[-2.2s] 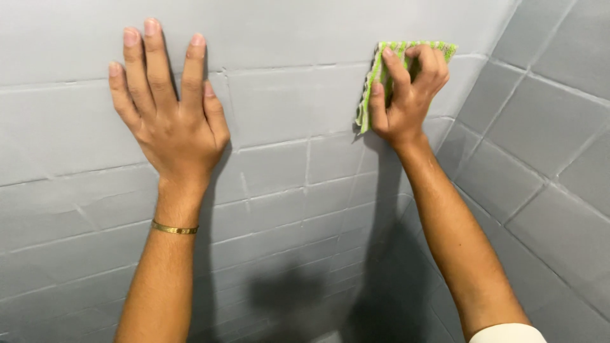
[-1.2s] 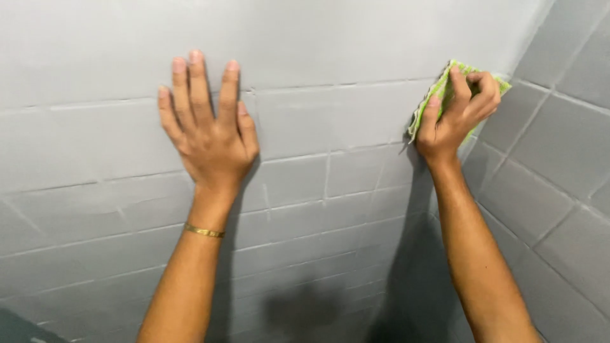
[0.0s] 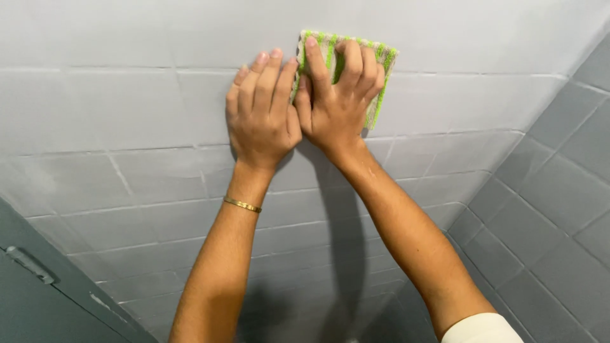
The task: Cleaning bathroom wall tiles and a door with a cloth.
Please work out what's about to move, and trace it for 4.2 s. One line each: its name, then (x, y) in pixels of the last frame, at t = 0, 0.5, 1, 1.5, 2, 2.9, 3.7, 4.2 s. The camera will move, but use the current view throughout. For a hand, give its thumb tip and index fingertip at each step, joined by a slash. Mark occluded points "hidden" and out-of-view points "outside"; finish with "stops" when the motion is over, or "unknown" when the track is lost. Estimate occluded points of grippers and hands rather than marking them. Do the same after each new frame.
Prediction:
green and white striped cloth: (345, 76) (345, 85) (392, 79) (461, 74) (495, 93) (432, 118) (387, 95) (305, 82)
left hand: (284, 92)/(293, 57) (282, 97)/(290, 63) (269, 91)/(266, 53) (354, 96)/(367, 54) (338, 104)/(347, 65) (353, 106)/(356, 66) (352, 98)/(375, 69) (281, 79)/(285, 46)
right hand: (302, 76)/(310, 40) (305, 86)/(312, 49) (357, 79)/(369, 42) (421, 74)/(439, 37) (461, 93)/(482, 60) (400, 115)/(421, 86) (353, 106)/(367, 65) (326, 88)/(315, 65)

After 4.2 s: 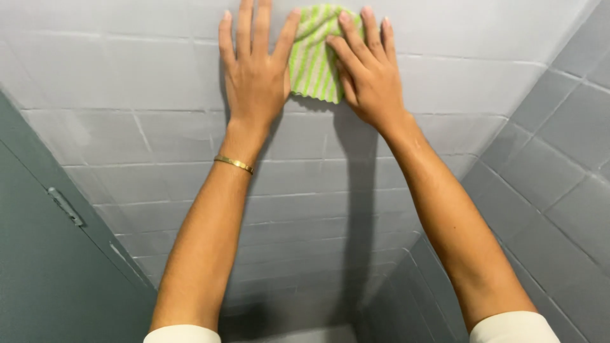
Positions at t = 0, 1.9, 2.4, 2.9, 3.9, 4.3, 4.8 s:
green and white striped cloth: (320, 52) outside outside outside outside outside outside
left hand: (297, 49)/(303, 16) outside outside outside outside outside outside

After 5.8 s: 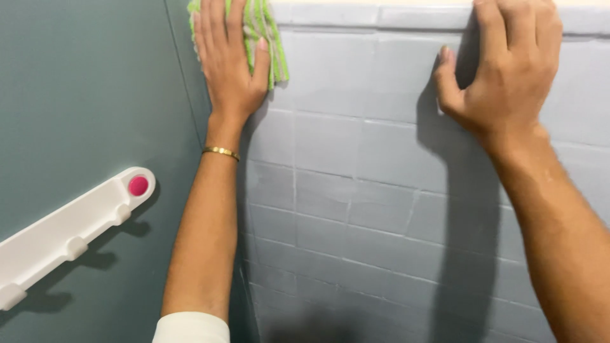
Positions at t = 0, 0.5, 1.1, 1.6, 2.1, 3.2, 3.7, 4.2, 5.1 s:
green and white striped cloth: (242, 40) (279, 46) (375, 46) (406, 38) (399, 35) (336, 55) (294, 63) (254, 70) (244, 91)
left hand: (264, 44)/outside (305, 37)/outside (425, 36)/outside (466, 35)/outside (447, 31)/outside (375, 40)/(368, 35) (326, 48)/(323, 42) (279, 58)/(278, 35) (273, 86)/(263, 54)
right hand: (449, 48)/outside (491, 16)/outside (482, 21)/outside (484, 22)/outside (461, 29)/outside (427, 39)/(441, 20) (442, 37)/(455, 17) (461, 41)/(472, 31) (475, 54)/(482, 45)

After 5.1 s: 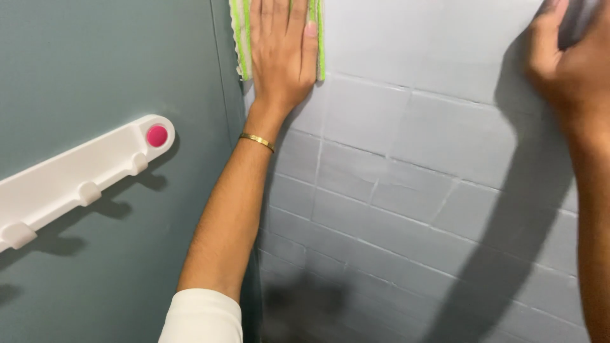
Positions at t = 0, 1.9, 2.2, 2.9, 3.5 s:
green and white striped cloth: (279, 30) (451, 16) (426, 23) (329, 12) (292, 7)
left hand: (314, 26)/outside (502, 21)/outside (479, 15)/outside outside (330, 5)/outside
right hand: (556, 4)/outside outside unknown

